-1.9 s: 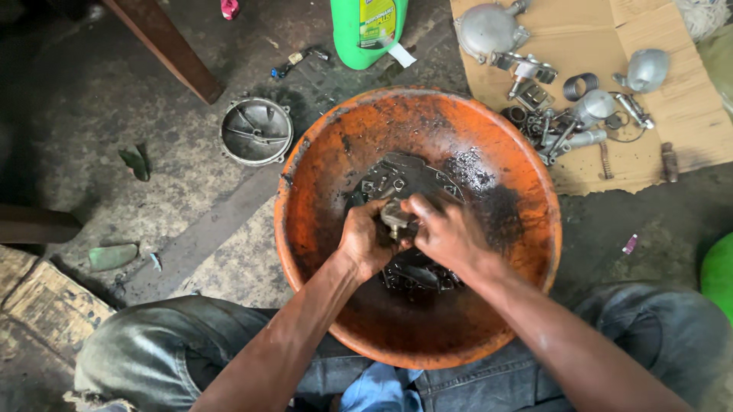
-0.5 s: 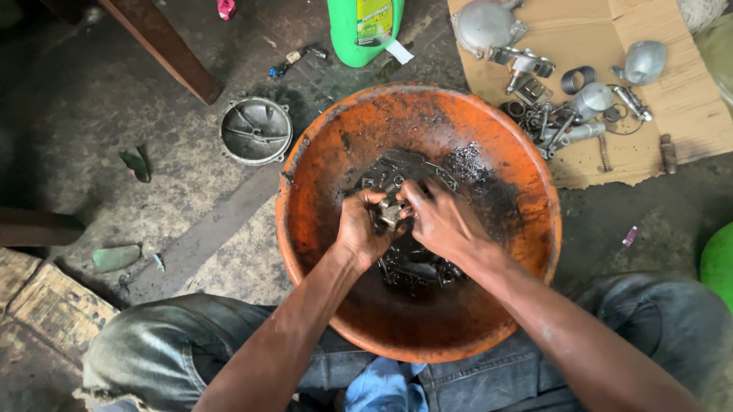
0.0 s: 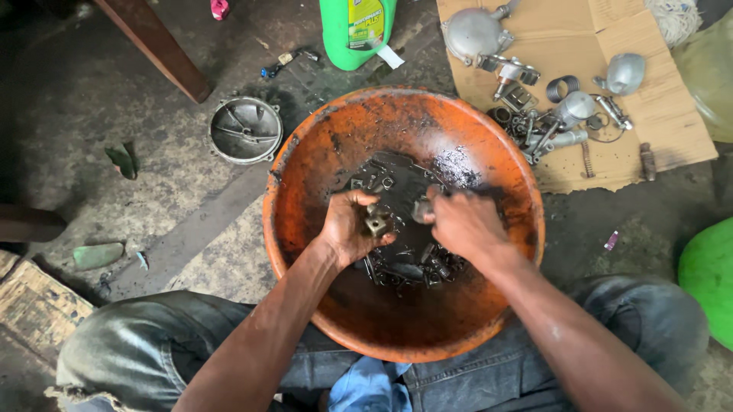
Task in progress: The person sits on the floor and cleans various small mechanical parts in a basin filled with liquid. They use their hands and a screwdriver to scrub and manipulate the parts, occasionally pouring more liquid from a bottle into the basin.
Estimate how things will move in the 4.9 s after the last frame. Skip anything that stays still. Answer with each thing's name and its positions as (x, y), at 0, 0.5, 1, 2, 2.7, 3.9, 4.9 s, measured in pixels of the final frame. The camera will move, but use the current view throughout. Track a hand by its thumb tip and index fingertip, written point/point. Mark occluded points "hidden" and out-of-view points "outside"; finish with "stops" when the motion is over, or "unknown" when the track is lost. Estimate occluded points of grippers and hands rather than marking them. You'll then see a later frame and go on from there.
small grey scrubbing pad: (423, 211) (405, 200) (381, 208) (409, 192) (400, 209) (391, 208) (406, 200)
left hand: (373, 195)/(371, 204) (369, 181)/(380, 198) (377, 188)/(395, 201) (378, 188)/(398, 196) (381, 193)/(398, 196) (382, 196)/(394, 199) (379, 209)/(377, 194)
right hand: (446, 221)/(436, 191) (433, 221)/(419, 202) (405, 225)/(390, 194) (431, 203)/(412, 182) (427, 221)/(412, 196) (418, 218)/(399, 192) (402, 207)/(392, 204)

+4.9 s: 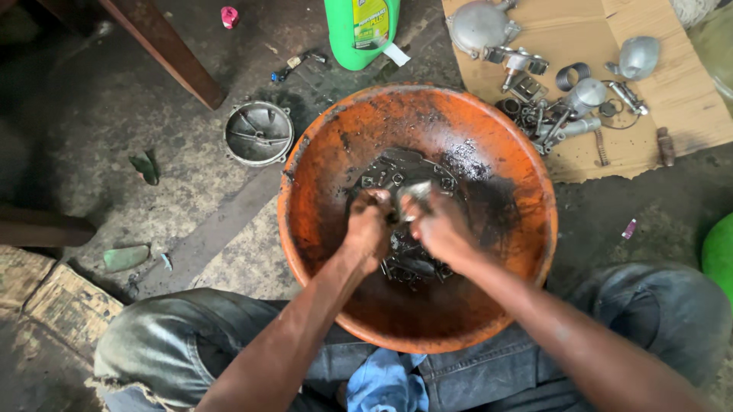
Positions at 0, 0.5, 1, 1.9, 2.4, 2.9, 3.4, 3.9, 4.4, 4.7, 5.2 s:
small grey scrubbing pad: (413, 197) (411, 206) (441, 187) (406, 188) (407, 201) (406, 199) (416, 183) (411, 192) (406, 202) (406, 202) (426, 186)
left hand: (387, 206)/(385, 192) (383, 199)/(385, 196) (382, 182)/(388, 184) (378, 179)/(393, 190) (382, 181)/(386, 205) (389, 184)/(391, 211) (385, 180)/(386, 207) (375, 182)/(394, 191) (384, 191)/(397, 206) (379, 194)/(393, 206) (387, 188)/(400, 205)
right hand: (409, 203)/(400, 201) (409, 207)/(403, 195) (434, 194)/(443, 191) (406, 200)/(416, 188) (405, 208)/(413, 203) (408, 207)/(413, 198) (427, 201)/(432, 191) (439, 224)/(442, 226) (404, 202)/(406, 202) (400, 197)/(406, 192) (418, 181)/(439, 166)

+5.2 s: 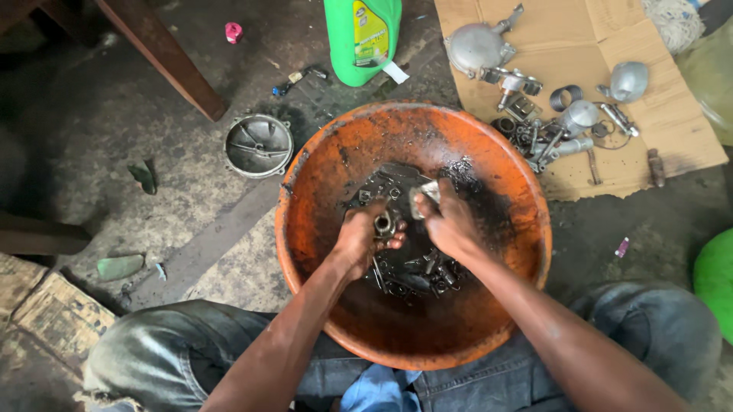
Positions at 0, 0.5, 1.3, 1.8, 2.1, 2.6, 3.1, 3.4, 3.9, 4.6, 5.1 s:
small round metal fitting with a central bore: (384, 223) (371, 206) (383, 219) (388, 212) (378, 207) (377, 207) (379, 209) (383, 216) (385, 215) (372, 223) (377, 222)
small grey scrubbing pad: (424, 197) (405, 212) (401, 203) (409, 193) (411, 201) (415, 213) (396, 210) (388, 220) (431, 208) (402, 240) (413, 201)
left hand: (385, 198)/(398, 215) (357, 192)/(374, 193) (379, 198)/(396, 193) (377, 201)/(386, 194) (364, 192)/(381, 192) (362, 195)/(376, 188) (370, 195)/(387, 192) (371, 196)/(383, 193) (372, 192)/(395, 198) (369, 200)/(380, 202) (370, 197)/(380, 198)
right hand: (416, 192)/(437, 177) (410, 225)/(428, 205) (397, 208)/(409, 198) (398, 207)/(406, 204) (405, 233)/(393, 207) (438, 230)/(425, 208) (409, 218)/(414, 208) (398, 229)/(399, 203) (455, 226)/(438, 188) (425, 254)/(412, 241) (395, 220)/(390, 200)

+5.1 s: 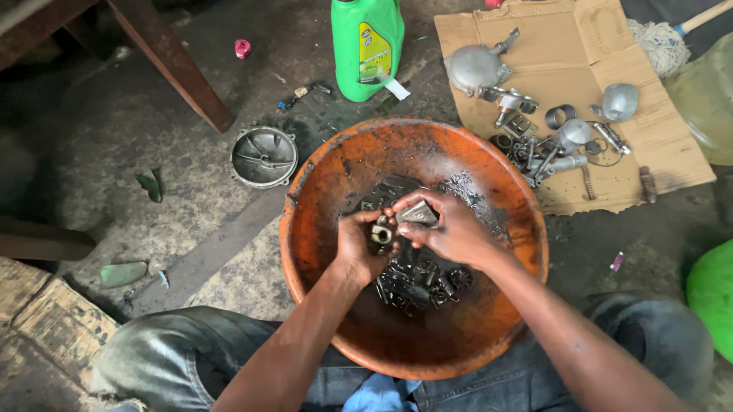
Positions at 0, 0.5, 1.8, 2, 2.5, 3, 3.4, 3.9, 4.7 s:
small round metal fitting with a central bore: (381, 235) (383, 234) (356, 222) (358, 222) (370, 228) (368, 228) (369, 227) (371, 227) (377, 229)
small grey scrubbing pad: (417, 214) (388, 211) (451, 230) stops
green-handled screwdriver: hidden hidden (389, 232) (420, 200) (420, 205) (419, 225) (416, 234) (437, 228) (415, 250)
left hand: (375, 211)/(385, 212) (374, 210)/(391, 201) (346, 201)/(357, 200) (347, 202)/(358, 201) (359, 207)/(369, 207) (358, 207)/(368, 206) (359, 208)/(369, 206) (363, 203)/(378, 203) (375, 208)/(385, 212)
right hand: (400, 232)/(395, 212) (379, 233)/(373, 218) (389, 261)/(394, 258) (404, 236)/(407, 227) (395, 230)/(402, 218) (390, 233)/(398, 227) (392, 241)/(394, 233) (406, 237)/(412, 228) (391, 242)/(395, 238)

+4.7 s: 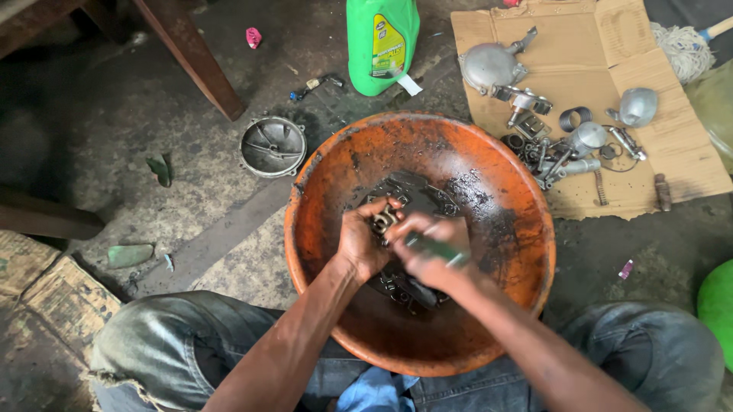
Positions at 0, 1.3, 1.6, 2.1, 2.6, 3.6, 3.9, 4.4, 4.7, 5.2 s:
small round metal fitting with a central bore: (384, 222) (384, 214) (387, 218) (367, 200) (372, 215) (386, 230) (384, 226) (381, 229) (384, 236) (393, 235)
small grey scrubbing pad: (458, 226) (458, 226) (458, 226) (458, 226) (439, 228) (393, 232) (442, 212) (443, 235) (392, 238) (411, 220)
green-handled screwdriver: (421, 244) (448, 222) (434, 233) (428, 221) hidden hidden hidden hidden (426, 183) (426, 183)
left hand: (383, 200)/(392, 205) (381, 194)/(395, 203) (383, 198)/(395, 206) (380, 203)/(370, 190) (368, 182)/(375, 200) (388, 199)/(394, 210) (379, 201)/(390, 211) (371, 202)/(375, 208) (393, 198)/(393, 208) (385, 211)/(393, 212)
right hand: (397, 235)/(401, 231) (410, 227)/(419, 222) (409, 230)/(417, 229) (415, 257)/(421, 251) (443, 245)/(454, 221) (413, 224)/(403, 210) (452, 219)/(443, 203) (443, 240)/(441, 225) (408, 243)/(385, 222) (433, 236)/(407, 214)

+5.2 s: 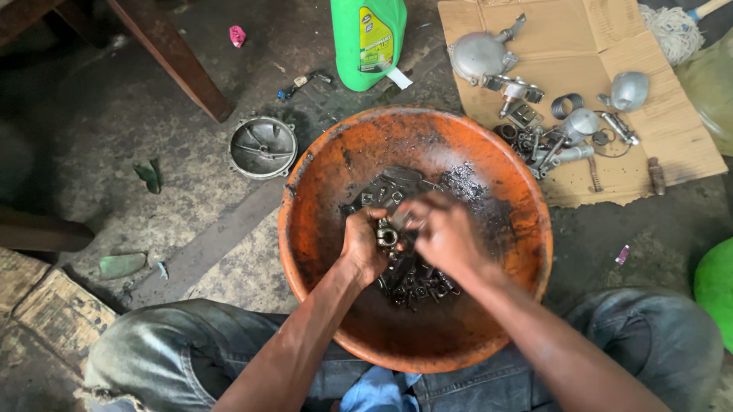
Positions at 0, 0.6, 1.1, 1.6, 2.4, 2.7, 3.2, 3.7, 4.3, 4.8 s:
small round metal fitting with a central bore: (386, 235) (382, 232) (374, 228) (380, 239) (369, 237) (369, 240) (367, 233) (373, 242) (378, 249) (369, 228)
small grey scrubbing pad: (403, 220) (391, 236) (439, 241) (397, 229) (430, 222) (418, 220) (442, 221) (377, 246) (415, 247) (440, 248)
left hand: (377, 210)/(385, 212) (380, 206)/(386, 213) (346, 186)/(364, 213) (367, 188)/(379, 212) (370, 206)/(397, 202) (366, 217)/(396, 207) (361, 194)/(374, 205) (387, 207)/(389, 213) (390, 222)/(404, 226) (373, 205)/(378, 215)
right hand: (427, 234)/(400, 214) (414, 240)/(387, 220) (449, 252)/(444, 240) (417, 238)/(396, 221) (433, 233)/(428, 218) (417, 227)/(421, 210) (438, 222)/(447, 217) (405, 254)/(381, 233) (412, 250)/(384, 241) (452, 250)/(449, 242)

